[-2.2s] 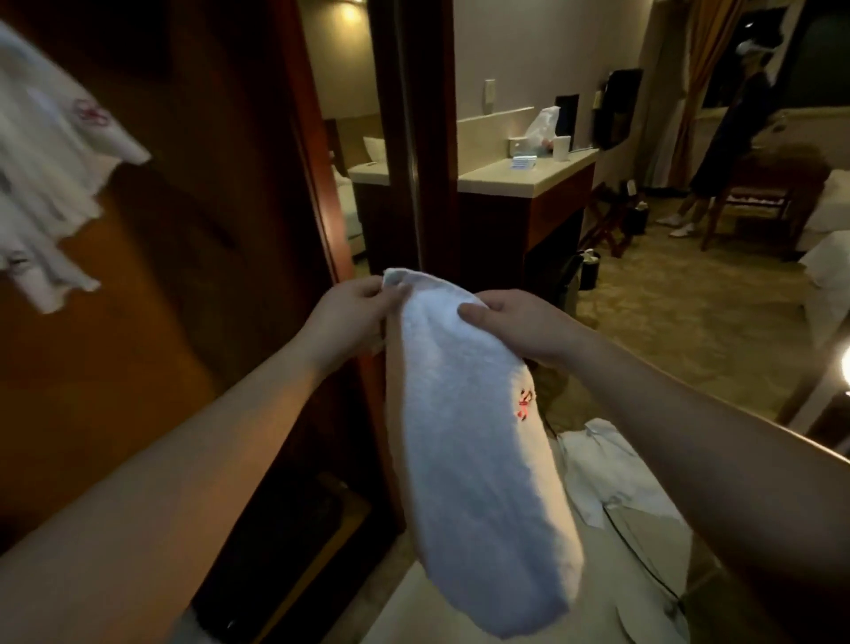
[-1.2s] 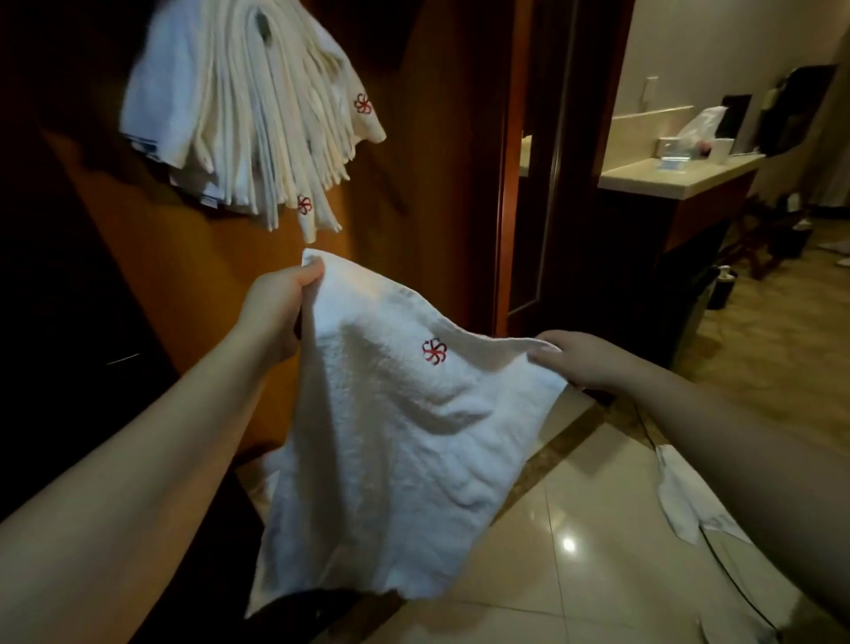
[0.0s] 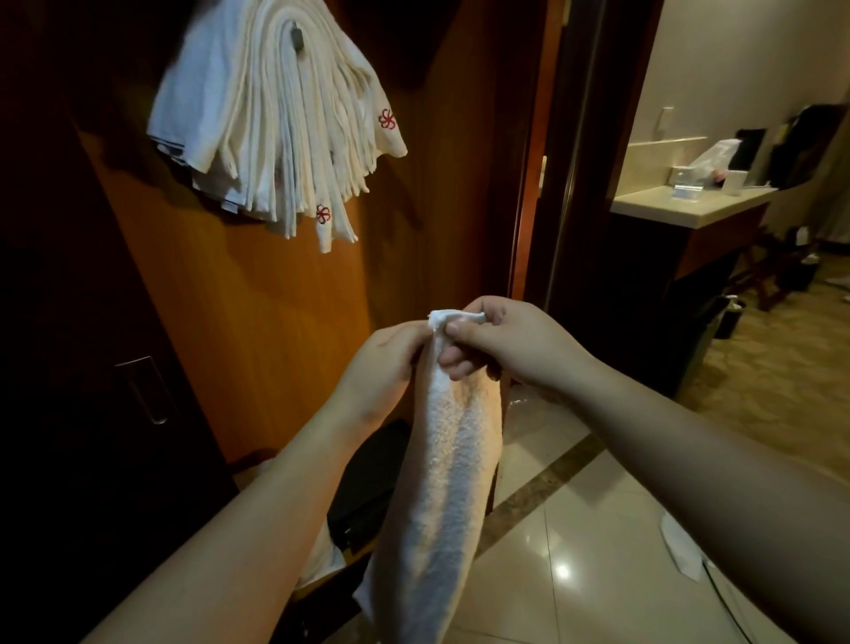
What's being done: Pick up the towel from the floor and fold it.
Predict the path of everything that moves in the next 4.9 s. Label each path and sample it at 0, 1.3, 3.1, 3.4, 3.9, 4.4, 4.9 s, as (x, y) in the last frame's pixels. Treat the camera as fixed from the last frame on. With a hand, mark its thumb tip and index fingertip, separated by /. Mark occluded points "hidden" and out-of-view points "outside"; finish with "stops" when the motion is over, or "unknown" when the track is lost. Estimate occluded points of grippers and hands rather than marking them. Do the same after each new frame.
white towel with red flower logo: (442, 478) (442, 432) hidden hidden (436, 491) (475, 471) (499, 475)
left hand: (429, 327)/(463, 332) (353, 297)/(372, 293) unknown
right hand: (446, 322)/(447, 328) (520, 291)/(521, 279) unknown

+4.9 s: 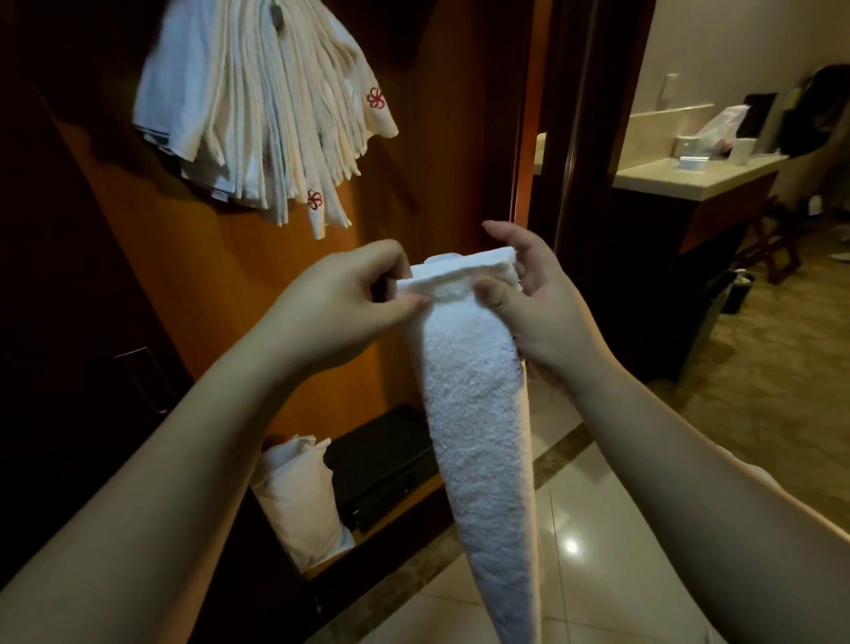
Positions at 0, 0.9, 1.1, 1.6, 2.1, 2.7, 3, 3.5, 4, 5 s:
white towel with red flower logo: (481, 451) (411, 392) (413, 393) (427, 367) (443, 363) (466, 408) (462, 353) (440, 235) (381, 189) (350, 80)
left hand: (426, 299)/(410, 297) (403, 200)/(405, 204) (380, 189)/(371, 200) (389, 167)/(374, 175) (377, 148)/(374, 157) (384, 229)/(366, 241) (401, 289)/(406, 326) (450, 337)/(476, 326) (424, 258)/(453, 295) (228, 62)/(214, 119)
right hand: (468, 274)/(479, 223) (459, 324)/(422, 341) (457, 345)/(437, 347) (461, 352)/(450, 357) (462, 369)/(447, 364) (491, 402)/(456, 413) (488, 286)/(453, 303) (448, 202)/(466, 224) (431, 110)/(480, 148) (457, 56)/(455, 88)

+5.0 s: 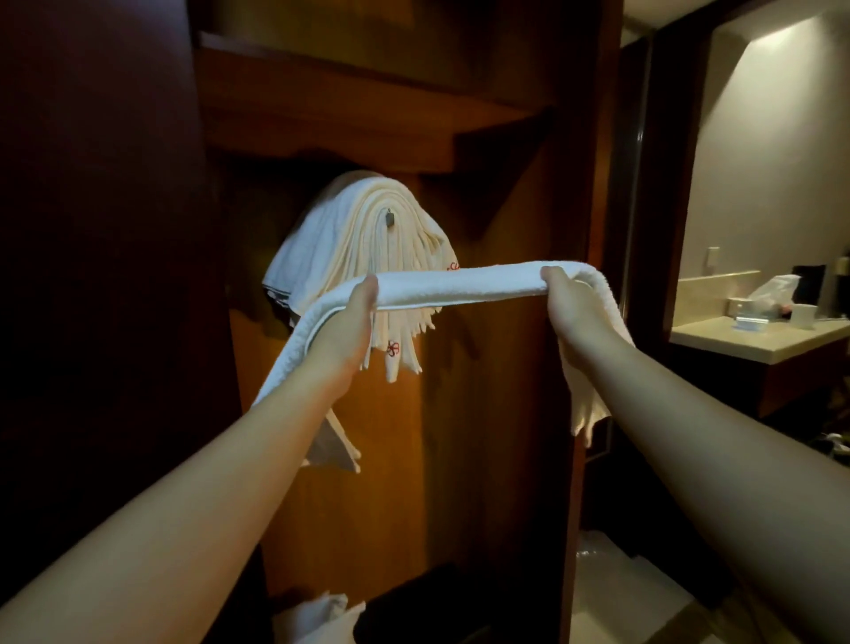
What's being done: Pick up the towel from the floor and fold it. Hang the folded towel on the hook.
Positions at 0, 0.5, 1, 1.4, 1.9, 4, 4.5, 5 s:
white towel with red flower logo: (458, 283) (418, 197) (391, 165) (377, 172) (379, 174) hidden hidden hidden
left hand: (375, 276)/(345, 303) (360, 172)/(349, 184) (350, 153)/(350, 168) (334, 159)/(334, 180) (322, 162)/(342, 191) (530, 519)/(513, 496) (722, 603)/(695, 588) outside
right hand: (546, 270)/(541, 287) (491, 193)/(487, 223) (444, 161)/(442, 171) (420, 169)/(416, 184) (436, 168)/(424, 189) (612, 555)/(611, 532) outside outside

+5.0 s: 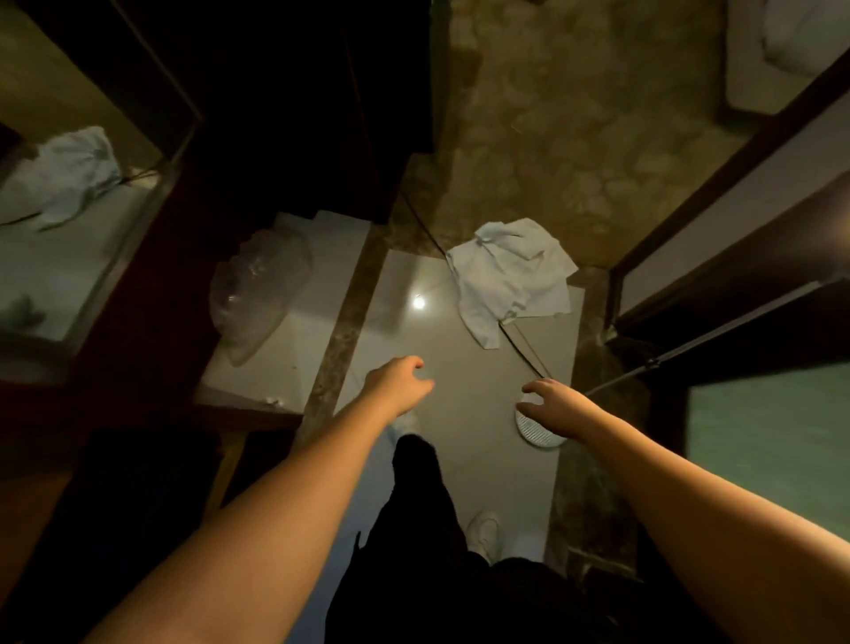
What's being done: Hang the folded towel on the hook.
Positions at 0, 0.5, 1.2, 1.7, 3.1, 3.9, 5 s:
white towel with red flower logo: (505, 272) (505, 272) (505, 272) (500, 259) (386, 123) (345, 222) hidden
left hand: (430, 381)/(418, 363) (452, 288)/(449, 285) (474, 326)/(469, 330) (486, 309)/(489, 310) outside unknown
right hand: (514, 406)/(523, 392) (511, 325)/(517, 332) (482, 332)/(485, 338) (482, 315)/(480, 313) (390, 78)/(391, 56) outside unknown

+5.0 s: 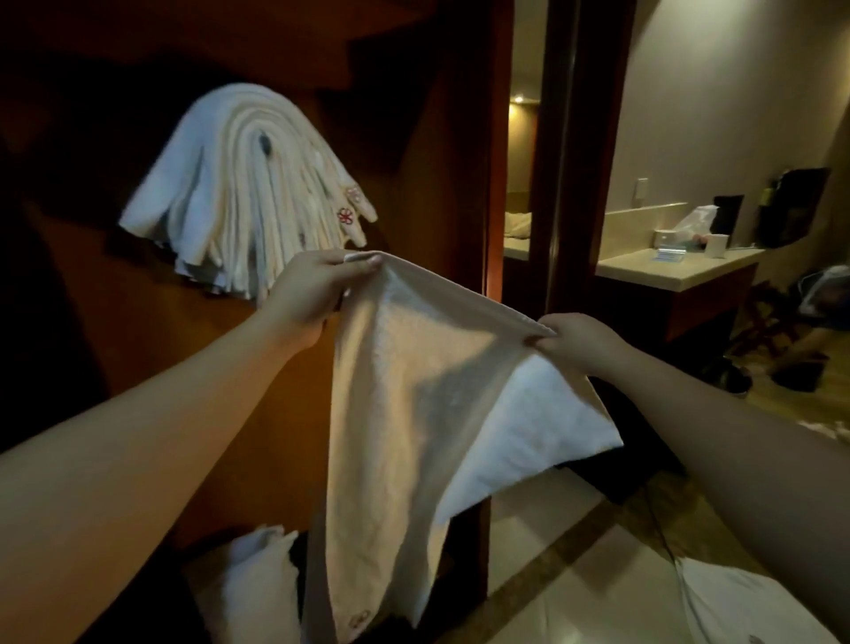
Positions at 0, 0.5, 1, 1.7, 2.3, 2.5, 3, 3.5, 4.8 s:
white towel with red flower logo: (425, 412) (351, 459) (349, 473) (359, 455) (346, 469) (341, 468) (309, 479) (311, 483) (362, 552)
left hand: (381, 263)/(385, 261) (208, 264)/(209, 271) (282, 261)/(296, 258) (301, 245)/(309, 235) (315, 293)/(335, 282) (284, 267)/(304, 270) (253, 265)/(283, 269) (209, 297)/(227, 296) (208, 403)/(237, 388)
right hand: (524, 339)/(534, 349) (458, 324)/(467, 340) (345, 276)/(322, 266) (310, 263)/(299, 265) (300, 255)/(308, 261) (334, 288)/(338, 263) (358, 371)/(353, 366) (395, 298)/(407, 305) (428, 360)/(392, 353)

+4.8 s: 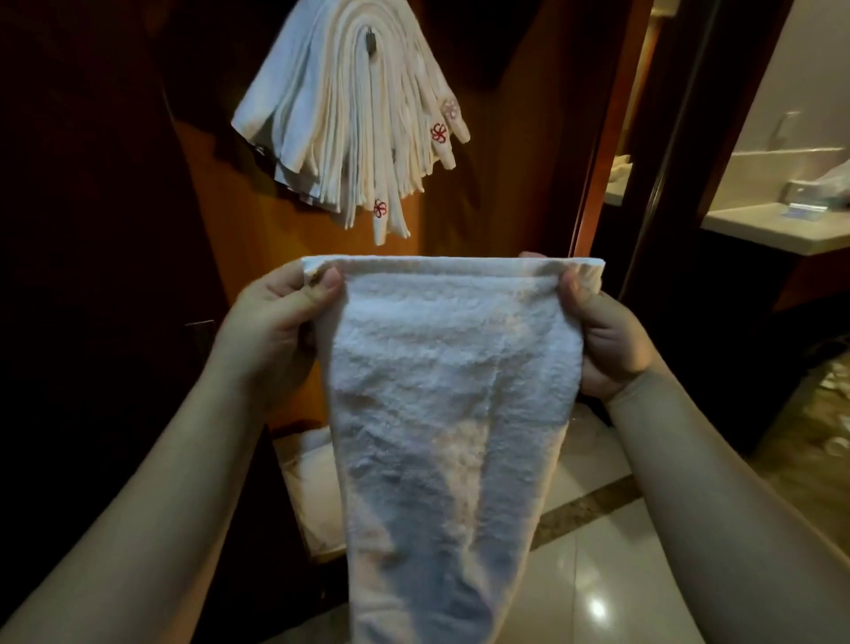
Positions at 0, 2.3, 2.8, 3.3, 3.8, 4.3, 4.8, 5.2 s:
white towel with red flower logo: (449, 445) hidden (450, 551) (475, 462) (433, 414) (431, 376) (442, 344) (449, 344)

